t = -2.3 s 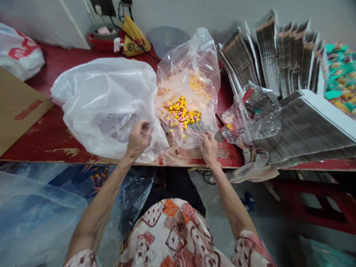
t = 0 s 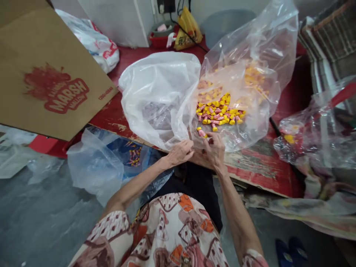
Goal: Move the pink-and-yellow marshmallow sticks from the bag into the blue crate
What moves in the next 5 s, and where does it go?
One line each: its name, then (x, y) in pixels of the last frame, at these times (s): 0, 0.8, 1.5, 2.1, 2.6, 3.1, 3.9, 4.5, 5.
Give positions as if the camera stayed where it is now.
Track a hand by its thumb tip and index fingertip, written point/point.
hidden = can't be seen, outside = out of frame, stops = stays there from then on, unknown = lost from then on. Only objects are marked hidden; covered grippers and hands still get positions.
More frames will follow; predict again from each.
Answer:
pink-and-yellow marshmallow stick: (210, 139) (194, 141) hidden hidden hidden hidden hidden hidden hidden
pink-and-yellow marshmallow stick: hidden hidden hidden (214, 130) (198, 140) (203, 139) hidden hidden (141, 158)
pink-and-yellow marshmallow stick: hidden hidden hidden hidden (214, 134) (214, 134) (214, 134) (213, 131) (200, 141)
left hand: (187, 150)/(188, 151) (160, 118)/(159, 117) (196, 145)/(197, 146) (198, 147)/(201, 149) (165, 122)/(168, 117) (161, 114)/(162, 111) (200, 146)/(199, 146) (201, 148)/(202, 147) (144, 154)/(141, 155)
right hand: (205, 135)/(205, 135) (195, 143)/(194, 141) (203, 146)/(199, 142) (213, 131)/(212, 131) (198, 141)/(196, 141) (204, 142)/(201, 139) (219, 139)/(217, 131) (216, 135)/(213, 130) (198, 143)/(196, 143)

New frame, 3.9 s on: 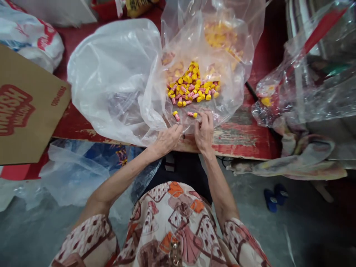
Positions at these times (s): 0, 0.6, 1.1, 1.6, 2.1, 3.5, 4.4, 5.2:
pink-and-yellow marshmallow stick: (192, 114) (191, 114) (179, 128) (176, 130) (181, 125) hidden hidden hidden
pink-and-yellow marshmallow stick: hidden hidden hidden hidden hidden (190, 114) (175, 127) hidden
left hand: (179, 134)/(179, 133) (181, 135)/(182, 133) (124, 157)/(121, 158) (135, 114)/(139, 117) (131, 116)/(131, 112) (176, 135)/(176, 136) (135, 103)/(132, 98) (175, 133)/(180, 132)
right hand: (197, 122)/(193, 113) (194, 117)/(191, 113) (177, 131)/(176, 131) (177, 130)/(177, 129) (181, 128)/(180, 125) (187, 114)/(186, 114) (174, 128)/(174, 129) (183, 130)/(181, 126)

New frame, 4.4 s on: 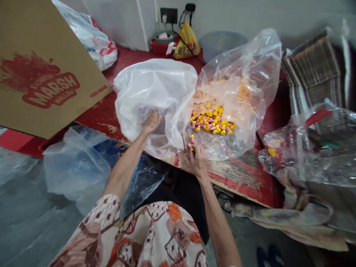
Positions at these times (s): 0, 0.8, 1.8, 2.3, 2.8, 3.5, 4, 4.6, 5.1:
pink-and-yellow marshmallow stick: (191, 147) hidden (161, 138) (156, 130) hidden hidden hidden hidden hidden
pink-and-yellow marshmallow stick: (192, 138) (192, 138) (193, 147) (194, 147) (186, 137) hidden hidden hidden hidden
left hand: (160, 115)/(159, 110) (189, 152)/(193, 153) (161, 133)/(165, 130) (159, 123)/(160, 121) (179, 144)/(182, 140) (188, 152)/(189, 152) (190, 155)/(189, 156) (167, 155)/(167, 156) (146, 132)/(146, 129)
right hand: (190, 148)/(189, 148) (198, 152)/(196, 148) (193, 145)/(193, 148) (196, 144)/(194, 148) (188, 138)/(186, 141) (206, 151)/(201, 150) (199, 132)/(196, 129) (196, 149)/(193, 146) (194, 148)/(193, 147)

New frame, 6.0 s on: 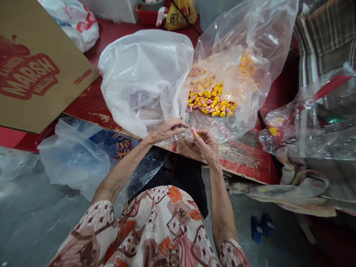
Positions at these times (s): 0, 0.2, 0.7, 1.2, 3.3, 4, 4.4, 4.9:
pink-and-yellow marshmallow stick: (194, 133) (196, 134) (199, 137) hidden (160, 115) hidden hidden hidden
pink-and-yellow marshmallow stick: hidden hidden hidden hidden hidden hidden (188, 144) (167, 145)
left hand: (185, 130)/(188, 129) (195, 135)/(195, 135) (187, 125)/(186, 120) (197, 143)/(201, 146) (160, 104)/(164, 101) (195, 134)/(195, 134) (193, 133)/(194, 133) (193, 141)/(192, 139)
right hand: (193, 134)/(193, 134) (192, 137)/(193, 133) (200, 138)/(201, 136) (216, 131)/(213, 126) unknown

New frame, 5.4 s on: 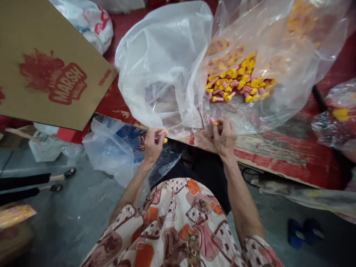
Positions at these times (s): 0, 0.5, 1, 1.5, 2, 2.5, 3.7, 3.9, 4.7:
pink-and-yellow marshmallow stick: (214, 122) (213, 123) (216, 120) (207, 121) hidden hidden (164, 106) (170, 114) (198, 134)
left hand: (165, 133)/(163, 131) (145, 120)/(147, 117) (155, 101)/(158, 99) (201, 114)/(202, 114) (212, 130)/(216, 130) (205, 134)/(207, 133) (166, 97)/(164, 94) (177, 100)/(174, 97) (208, 125)/(208, 122)
right hand: (215, 122)/(214, 122) (213, 125)/(212, 124) (218, 122)/(216, 120) (207, 122)/(209, 120) (236, 111)/(230, 106) (220, 102)/(216, 99) (213, 114)/(212, 119) (218, 108)/(215, 115) (234, 99)/(233, 94)

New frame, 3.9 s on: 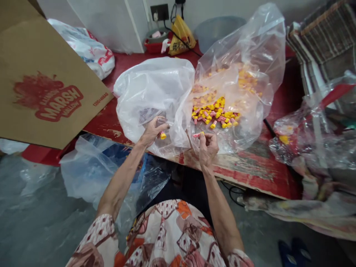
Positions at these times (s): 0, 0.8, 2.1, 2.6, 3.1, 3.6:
pink-and-yellow marshmallow stick: (162, 136) (187, 154) hidden hidden hidden hidden
pink-and-yellow marshmallow stick: (198, 135) (194, 143) hidden hidden hidden hidden
pink-and-yellow marshmallow stick: hidden hidden (197, 142) (201, 141) (196, 147) (197, 152)
left hand: (169, 124)/(166, 121) (195, 145)/(195, 143) (136, 149)/(135, 147) (155, 130)/(153, 129) (192, 139)/(192, 137) (195, 148)/(195, 149)
right hand: (202, 132)/(201, 137) (214, 125)/(213, 121) (198, 145)/(195, 142) (199, 143)/(200, 142) (197, 148)/(200, 146) (210, 127)/(206, 123)

